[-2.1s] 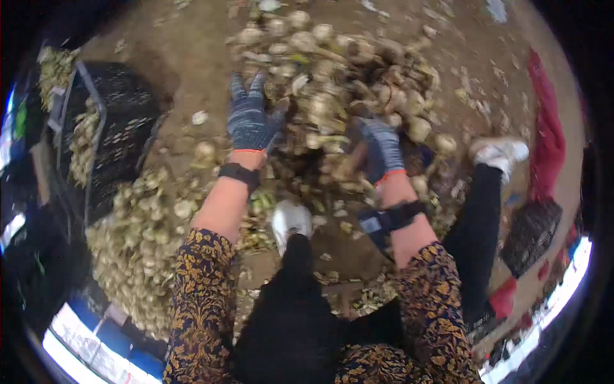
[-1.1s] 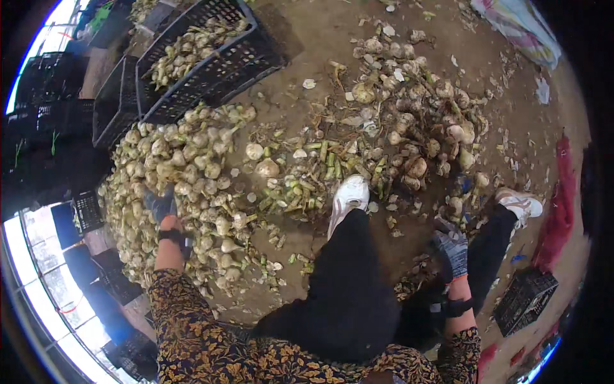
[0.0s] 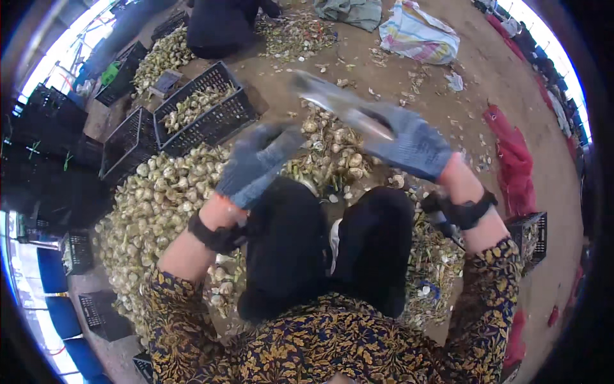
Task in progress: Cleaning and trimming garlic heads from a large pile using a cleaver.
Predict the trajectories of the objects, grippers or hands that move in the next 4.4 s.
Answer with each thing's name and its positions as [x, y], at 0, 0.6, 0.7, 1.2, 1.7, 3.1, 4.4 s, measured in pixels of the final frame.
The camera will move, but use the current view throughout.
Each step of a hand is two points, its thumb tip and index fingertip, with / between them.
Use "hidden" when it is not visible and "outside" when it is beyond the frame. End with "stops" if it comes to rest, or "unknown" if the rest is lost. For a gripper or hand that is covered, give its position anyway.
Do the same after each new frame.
wooden-handled cleaver: [343, 106] [208, 131] [202, 137] [204, 152] [195, 157] [199, 153] [186, 165]
large garlic head with stem: [334, 137] [334, 137] [334, 137] [334, 137] [334, 137] [334, 137] [321, 122]
left hand: [290, 141]/[293, 130] [204, 131]/[221, 137] [199, 139]/[216, 143] [202, 159]/[208, 161] [189, 161]/[201, 169] [203, 161]/[199, 169] [186, 168]/[184, 175]
right hand: [380, 144]/[374, 110] [350, 150]/[353, 143] [341, 164]/[343, 159] [320, 180]/[323, 175] [287, 135]/[282, 134] [338, 172]/[335, 170] [313, 136]/[317, 129]

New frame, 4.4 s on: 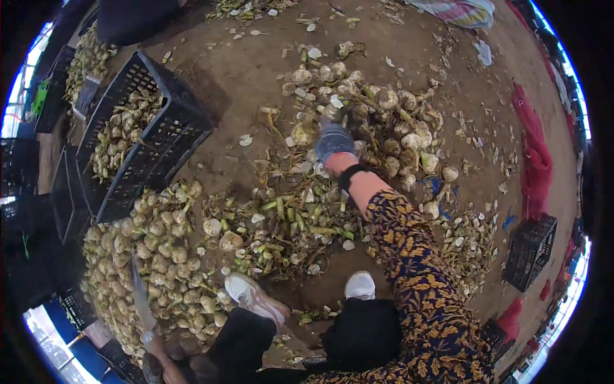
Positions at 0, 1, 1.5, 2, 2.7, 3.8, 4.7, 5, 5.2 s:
wooden-handled cleaver: [146, 317] [158, 319] [157, 317] [154, 327] [142, 348] [155, 332] [137, 340] [141, 348] [138, 351]
large garlic head with stem: [331, 113] [301, 170] [281, 176] [281, 176] [281, 176] [281, 176] hidden hidden hidden
left hand: [150, 337]/[152, 327] [162, 345]/[172, 334] [167, 353]/[157, 329] [165, 356]/[173, 347] [161, 371]/[167, 363] [162, 354]/[178, 348] [146, 371]/[155, 357] [153, 367]/[153, 355] [146, 368]/[146, 357]
right hand: [322, 140]/[326, 126] [304, 202]/[304, 187] [381, 166]/[392, 153] [396, 196]/[399, 185] [348, 211]/[346, 204] [402, 214]/[402, 196] [196, 140]/[188, 120] [276, 207]/[274, 189] [283, 191]/[273, 178]

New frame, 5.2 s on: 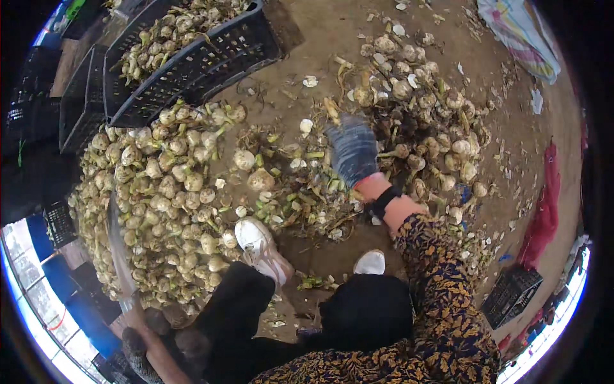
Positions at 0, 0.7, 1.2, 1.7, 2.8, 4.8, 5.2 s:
wooden-handled cleaver: [127, 291] [126, 282] [126, 295] [128, 298] [109, 320] [399, 184] [366, 131]
garlic head with stem: [455, 214] [455, 214] [455, 214] [455, 214] [455, 214] [452, 211] [436, 142]
large trimmed garlic head: [260, 180] [260, 180] [260, 180] [216, 196] hidden hidden hidden
heap of cut garlic stems and scraps: [312, 195] [312, 195] [312, 195] [299, 178] [339, 209] hidden hidden
left hand: [134, 316]/[135, 299] [129, 309]/[127, 293] [128, 333]/[135, 305] [119, 319]/[115, 301] [142, 327]/[141, 302] [398, 214]/[398, 208] [369, 153]/[370, 155]
right hand: [334, 144]/[329, 128] [352, 131]/[364, 115] [346, 231]/[346, 211] [232, 204]/[230, 176] [351, 237]/[351, 225] [443, 218]/[453, 205] [423, 161]/[433, 157]

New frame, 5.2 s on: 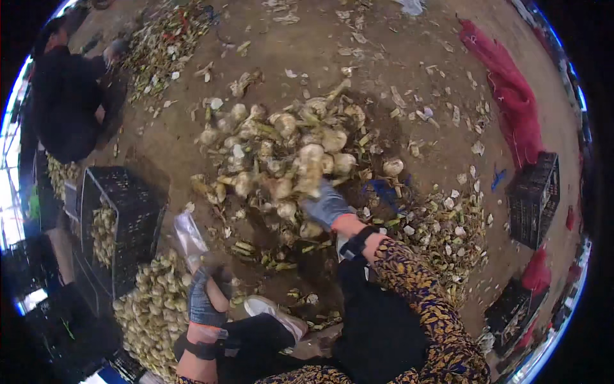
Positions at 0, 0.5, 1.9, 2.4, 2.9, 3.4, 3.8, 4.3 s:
wooden-handled cleaver: [197, 254] [194, 248] [207, 241] [199, 245] [202, 247] [182, 271] [163, 296] [148, 356]
left hand: [205, 268]/[214, 263] [199, 263]/[210, 261] [216, 257]/[228, 254] [211, 264]/[215, 259] [214, 269]/[219, 264] [193, 293]/[200, 287] [166, 334]/[176, 309] [157, 378]/[161, 359]
right hand: [305, 198]/[322, 179] [386, 176]/[396, 160] [309, 265]/[314, 255] [332, 250]/[341, 242] [343, 244]/[341, 239] [326, 243]/[331, 236] [326, 244]/[334, 229] [361, 251]/[365, 231]

